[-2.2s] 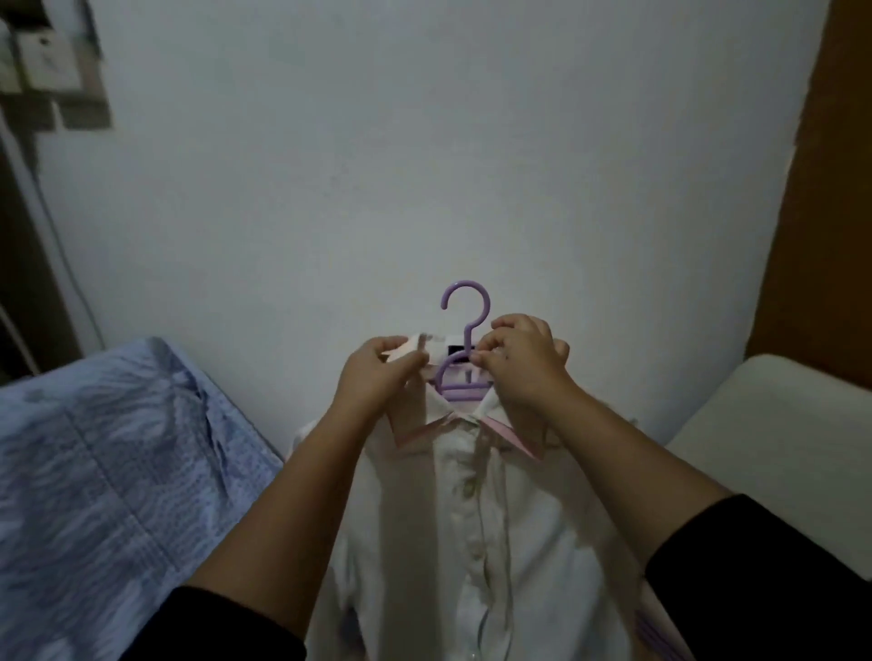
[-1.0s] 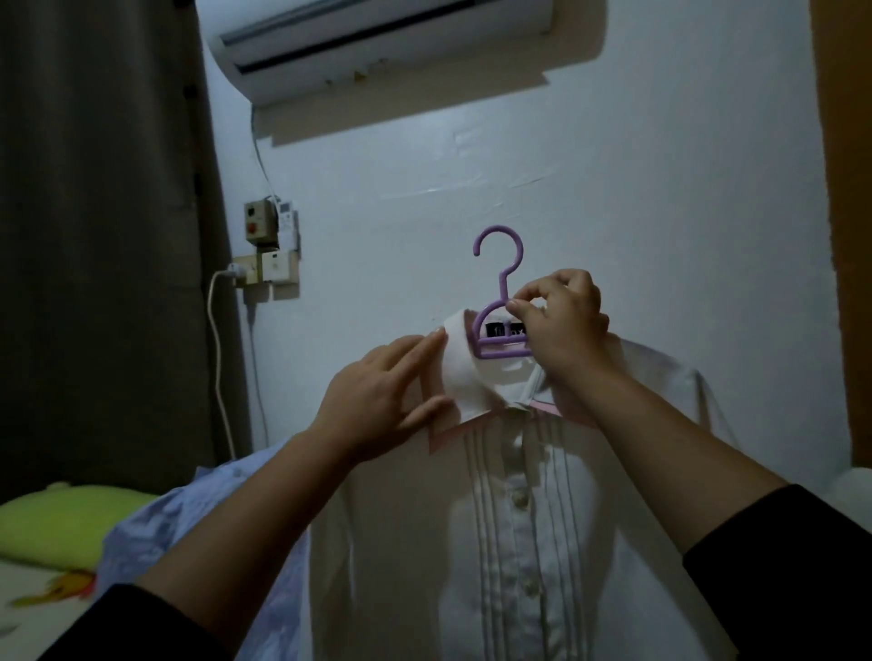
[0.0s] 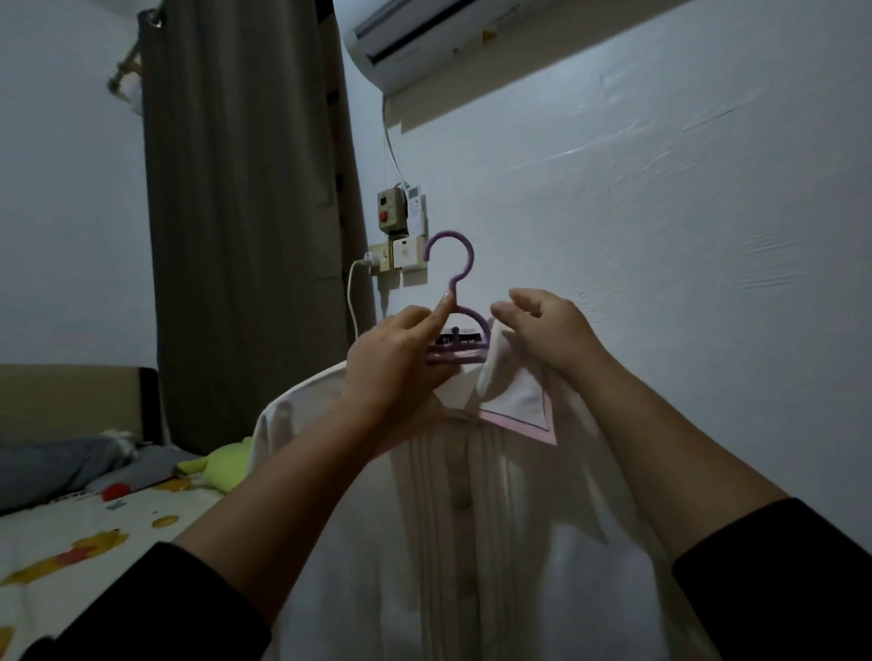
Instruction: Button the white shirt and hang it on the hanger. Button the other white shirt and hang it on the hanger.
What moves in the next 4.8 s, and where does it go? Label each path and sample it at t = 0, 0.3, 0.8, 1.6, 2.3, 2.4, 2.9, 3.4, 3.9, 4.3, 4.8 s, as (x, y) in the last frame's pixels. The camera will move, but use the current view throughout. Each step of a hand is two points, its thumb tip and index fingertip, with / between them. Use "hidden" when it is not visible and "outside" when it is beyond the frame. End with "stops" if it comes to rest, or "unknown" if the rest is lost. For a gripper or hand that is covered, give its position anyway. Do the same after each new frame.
white shirt with pink-trimmed collar: (463, 525) (426, 507) (404, 497) (447, 536) (385, 548) (390, 550) (488, 620) stops
purple plastic hanger: (456, 338) (427, 318) (373, 312) (431, 376) hidden hidden hidden hidden hidden hidden hidden
left hand: (452, 366)/(450, 298) (424, 337)/(415, 267) (369, 336)/(353, 271) (373, 450)/(355, 388) (326, 456)/(321, 451) (345, 464)/(342, 450) (492, 569)/(487, 544) outside/(629, 639) outside/(693, 644) outside outside
right hand: (490, 304)/(497, 301) (509, 323)/(508, 310) (544, 343)/(548, 333) (435, 390)/(436, 351) (373, 467)/(385, 440) (383, 475)/(393, 447) (510, 581)/(522, 545) outside outside outside outside

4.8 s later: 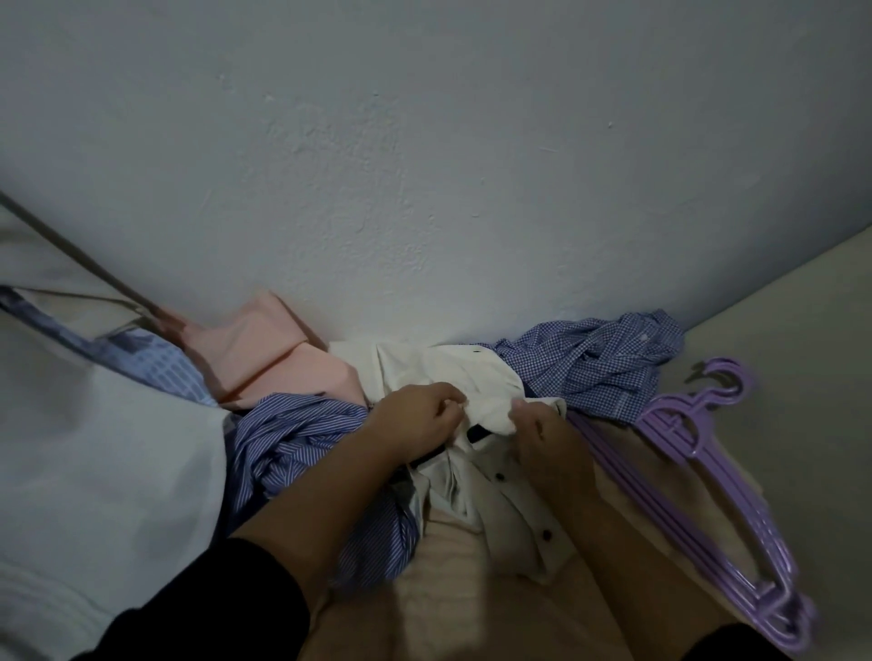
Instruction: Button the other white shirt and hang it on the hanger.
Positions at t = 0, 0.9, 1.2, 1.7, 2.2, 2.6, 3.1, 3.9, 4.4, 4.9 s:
white shirt with navy collar band: (470, 450) hidden hidden hidden hidden hidden hidden hidden hidden outside
left hand: (456, 402)/(466, 394) (608, 279)/(671, 273) outside unknown
right hand: (515, 405)/(508, 420) (770, 364)/(708, 352) unknown

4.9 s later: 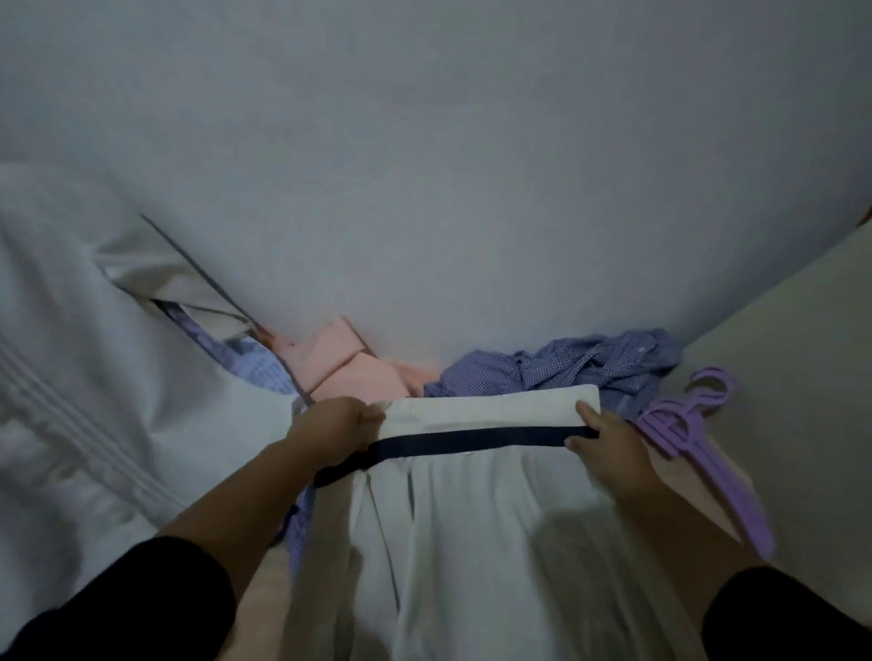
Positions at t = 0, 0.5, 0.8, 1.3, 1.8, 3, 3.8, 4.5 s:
white shirt with navy collar band: (470, 545) (492, 511) (546, 532) (568, 536) stops
purple plastic hanger: (672, 429) (672, 429) (672, 429) (670, 426) (686, 419) (592, 395) (555, 395) (565, 385)
blue checked shirt: (565, 368) (565, 368) (565, 368) (565, 368) (565, 368) (521, 364) (465, 350) (417, 369)
left hand: (380, 417)/(371, 420) (410, 437)/(413, 419) (474, 461)/(467, 444) (551, 520)/(531, 477) (550, 521)/(531, 481) (555, 421)/(552, 388) (430, 367)/(423, 358) (415, 417)/(400, 377)
right hand: (566, 438)/(580, 405) (578, 444)/(589, 424) (663, 489)/(674, 483) (662, 525)/(727, 493) (690, 520)/(754, 479) (627, 489)/(649, 446) (604, 480)/(614, 428) (596, 487)/(620, 424)

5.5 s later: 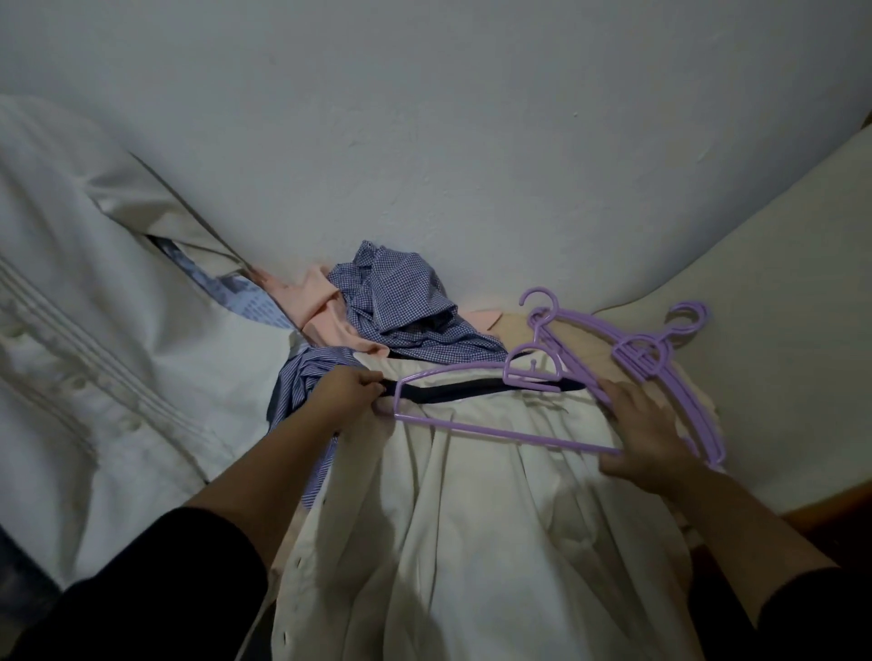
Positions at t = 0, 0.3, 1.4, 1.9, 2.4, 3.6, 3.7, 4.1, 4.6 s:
white shirt with navy collar band: (477, 525) (479, 514) (436, 511) (442, 514) (458, 519) (479, 490) (480, 492) (478, 487) (474, 484)
purple plastic hanger: (531, 371) (526, 375) (453, 378) (450, 377) (442, 388) (467, 360) stops
left hand: (378, 386)/(380, 374) (347, 344)/(350, 322) (372, 426)/(384, 397) (405, 443)/(404, 357) (394, 450)/(398, 374) (431, 423)/(407, 394) (449, 434)/(430, 405) (444, 386)/(418, 372) (424, 380)/(441, 410)
right hand: (595, 460)/(600, 378) (592, 451)/(593, 375) (501, 450)/(508, 378) (500, 450)/(504, 386) (529, 397)/(533, 413) (484, 433)/(469, 423) (467, 441)/(450, 436) (481, 394)/(474, 396) (463, 409)/(458, 400)

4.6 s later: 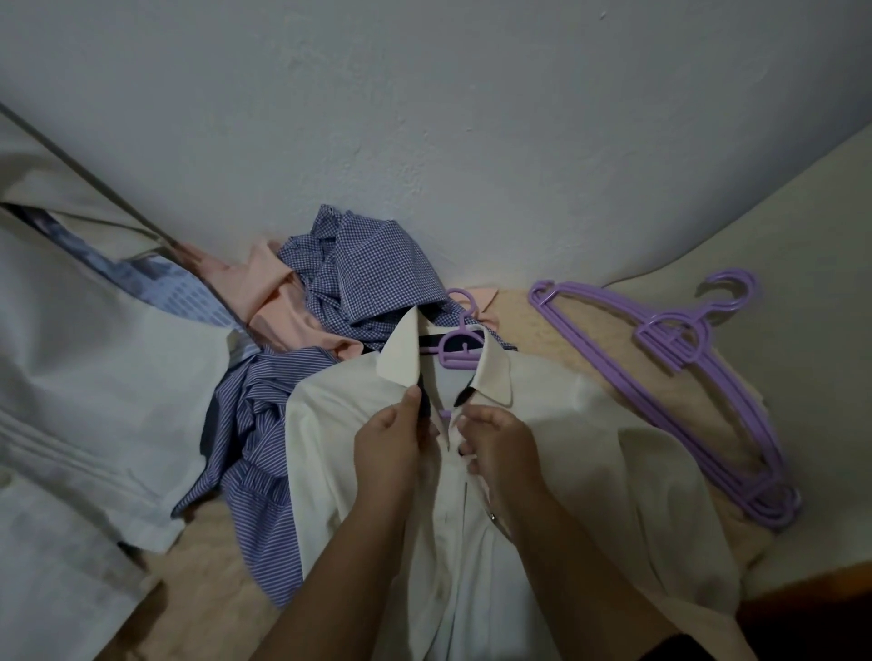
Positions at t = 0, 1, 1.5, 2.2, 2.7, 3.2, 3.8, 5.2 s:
white shirt with navy collar band: (477, 504) (480, 518) (480, 527) (479, 522) (477, 522) (478, 527) (493, 560) (486, 554)
left hand: (411, 388)/(434, 425) (441, 458)/(442, 464) (448, 456)/(455, 442) (448, 443)/(470, 449) (465, 452)/(468, 445) (449, 459)/(457, 483) (466, 551)/(460, 543) (471, 534)/(472, 541)
right hand: (463, 421)/(456, 409) (460, 459)/(459, 469) (469, 443)/(454, 437) (473, 440)/(460, 443) (474, 431)/(468, 441) (478, 450)/(485, 455) (490, 548)/(479, 538) (485, 517)/(478, 522)

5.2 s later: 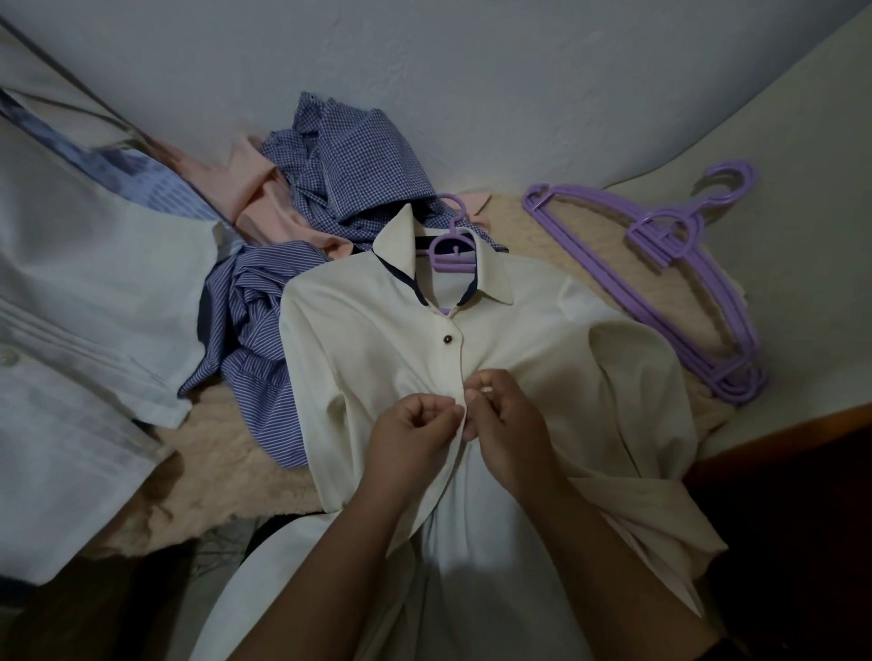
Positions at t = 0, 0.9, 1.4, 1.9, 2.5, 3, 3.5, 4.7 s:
white shirt with navy collar band: (470, 423) (470, 417) (467, 391) (467, 409) (470, 423) stops
left hand: (458, 408)/(459, 414) (423, 393)/(410, 377) (388, 335)/(389, 328) (459, 443)/(441, 422) (436, 423)/(422, 469) (437, 417)/(433, 453) (454, 428)/(453, 424) (461, 451)/(454, 445)
right hand: (470, 392)/(463, 393) (477, 386)/(475, 339) (482, 306)/(477, 307) (491, 419)/(491, 414) (460, 420)/(464, 428) (460, 418)/(452, 419) (463, 408)/(451, 409) (457, 433)/(461, 423)

